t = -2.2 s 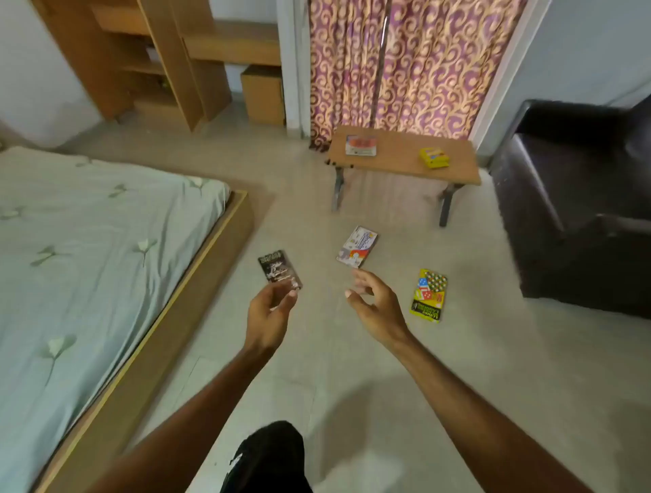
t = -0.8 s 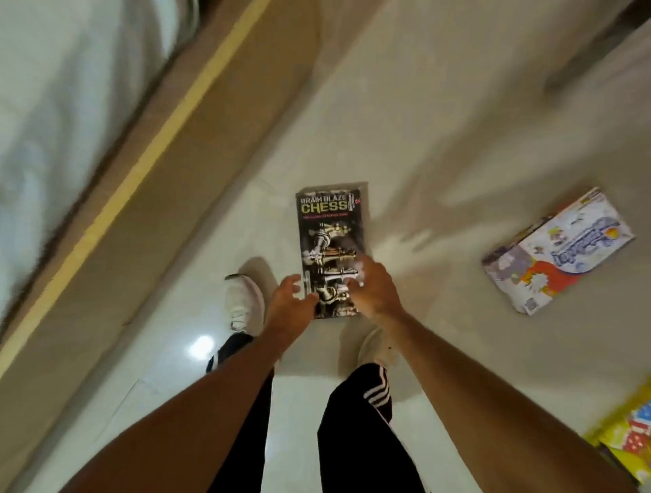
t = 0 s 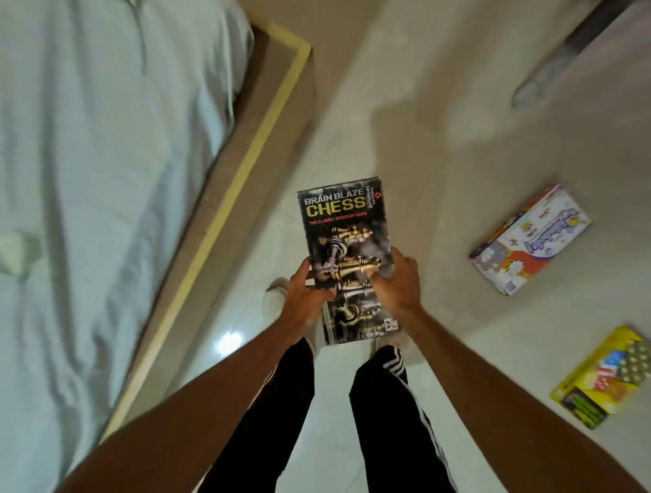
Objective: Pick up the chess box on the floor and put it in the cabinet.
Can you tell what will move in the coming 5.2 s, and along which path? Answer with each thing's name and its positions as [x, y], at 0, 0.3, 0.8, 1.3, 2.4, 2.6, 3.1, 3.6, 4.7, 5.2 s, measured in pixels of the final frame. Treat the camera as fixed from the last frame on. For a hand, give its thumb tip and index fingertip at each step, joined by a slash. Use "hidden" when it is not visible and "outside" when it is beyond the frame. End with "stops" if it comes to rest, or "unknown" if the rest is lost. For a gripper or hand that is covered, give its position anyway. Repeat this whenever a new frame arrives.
black chess game box: [348, 260] [347, 231] hidden hidden hidden hidden hidden hidden hidden hidden
left hand: [334, 297]/[327, 264] [271, 311]/[238, 180] unknown
right hand: [361, 275]/[376, 256] [422, 278]/[424, 235] unknown

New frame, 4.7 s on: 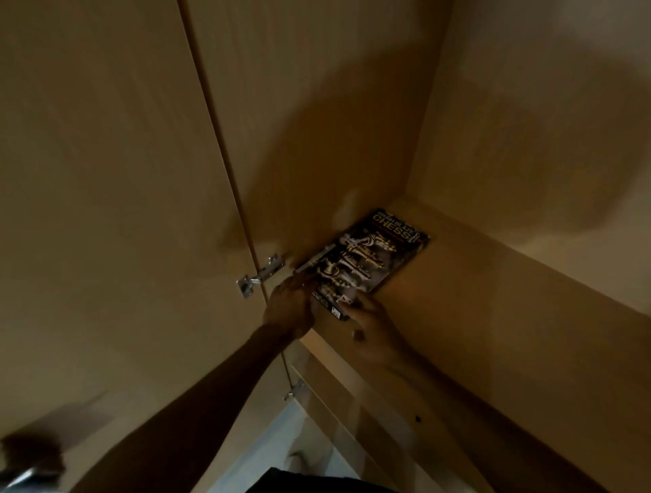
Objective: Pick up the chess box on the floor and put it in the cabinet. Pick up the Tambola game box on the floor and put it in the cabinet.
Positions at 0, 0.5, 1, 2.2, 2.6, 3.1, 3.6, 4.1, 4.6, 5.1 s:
left hand: [307, 306]/[320, 278] [294, 358]/[292, 339] outside unknown
right hand: [356, 330]/[341, 299] [344, 352]/[333, 321] outside unknown

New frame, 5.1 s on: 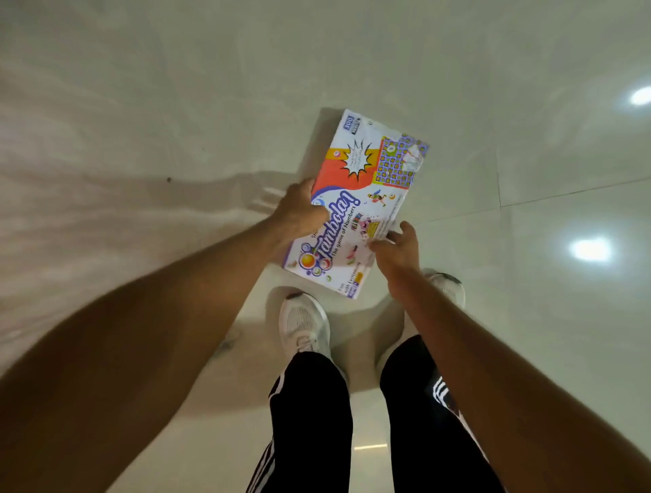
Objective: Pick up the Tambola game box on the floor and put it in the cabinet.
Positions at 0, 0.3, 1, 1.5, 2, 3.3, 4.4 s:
white Tambola game box: [356, 203] [354, 208] hidden hidden hidden hidden outside
right hand: [370, 244]/[389, 225] [375, 248]/[374, 227] unknown

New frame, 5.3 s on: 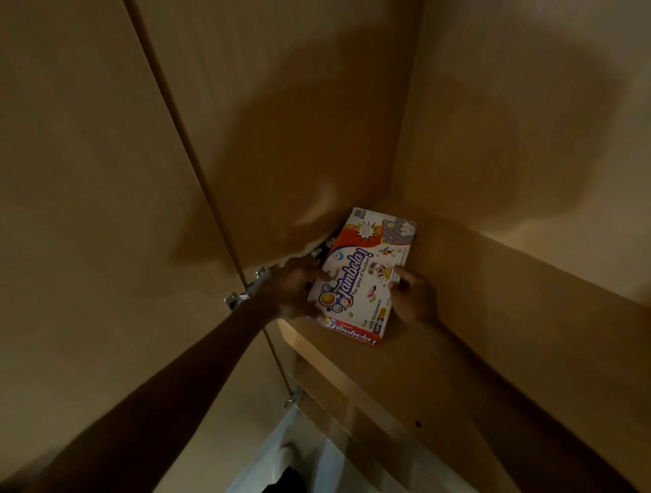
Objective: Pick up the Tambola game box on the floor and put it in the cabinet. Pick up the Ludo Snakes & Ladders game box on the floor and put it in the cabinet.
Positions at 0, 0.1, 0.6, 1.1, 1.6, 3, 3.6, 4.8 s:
white Tambola game box: [363, 269] [361, 262] [358, 251] [356, 251] [352, 264] hidden hidden hidden
left hand: [323, 318]/[329, 281] [314, 302]/[318, 281] [287, 313]/[305, 277] [293, 318]/[300, 276] [241, 408]/[235, 384] unknown
right hand: [392, 283]/[396, 267] [383, 283]/[388, 267] [335, 313]/[343, 296] [331, 309]/[336, 295] [299, 390]/[297, 366] unknown

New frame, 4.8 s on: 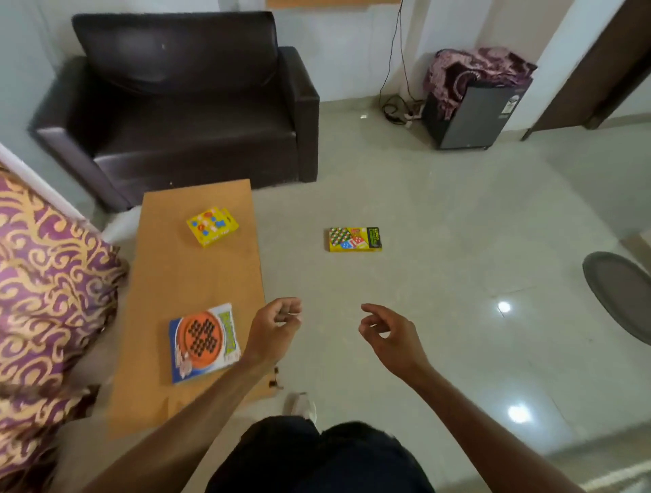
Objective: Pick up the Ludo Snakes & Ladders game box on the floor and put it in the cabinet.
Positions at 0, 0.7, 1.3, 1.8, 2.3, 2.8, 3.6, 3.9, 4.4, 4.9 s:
yellow Ludo Snakes & Ladders box: [354, 239] [354, 239] [354, 239] [361, 233] [374, 183] [391, 209] outside outside hidden hidden
left hand: [299, 320]/[301, 305] [354, 145]/[359, 144] [351, 204]/[355, 206] [349, 227]/[357, 226] [362, 169]/[378, 172] [387, 190]/[420, 198] [422, 482]/outside outside unknown
right hand: [363, 328]/[361, 311] [384, 160]/[385, 155] [356, 220]/[361, 221] [351, 237]/[359, 238] [360, 190]/[374, 192] [367, 217]/[384, 225] outside outside unknown

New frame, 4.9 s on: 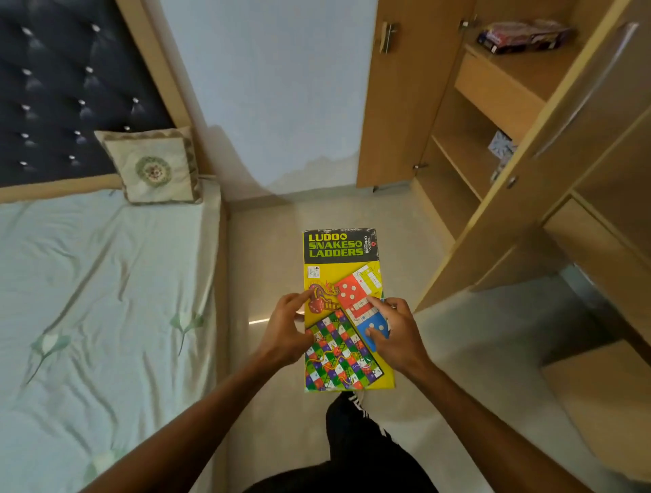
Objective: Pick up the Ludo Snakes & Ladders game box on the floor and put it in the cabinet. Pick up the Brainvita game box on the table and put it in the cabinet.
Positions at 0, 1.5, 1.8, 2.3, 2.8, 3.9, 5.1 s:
yellow Ludo Snakes & Ladders box: [345, 308] [499, 32] [522, 10] outside outside outside hidden
left hand: [318, 334]/[310, 290] [474, 55]/[485, 39] [498, 31]/[508, 20] [507, 22]/[521, 12] [493, 20]/[504, 13] [393, 88]/[392, 83] [223, 254]/[208, 263]
right hand: [368, 326]/[374, 296] [501, 66]/[511, 56] [524, 41]/[531, 33] [525, 29]/[534, 26] [509, 33]/[515, 27] [415, 81]/[411, 80] [200, 232]/[185, 240]

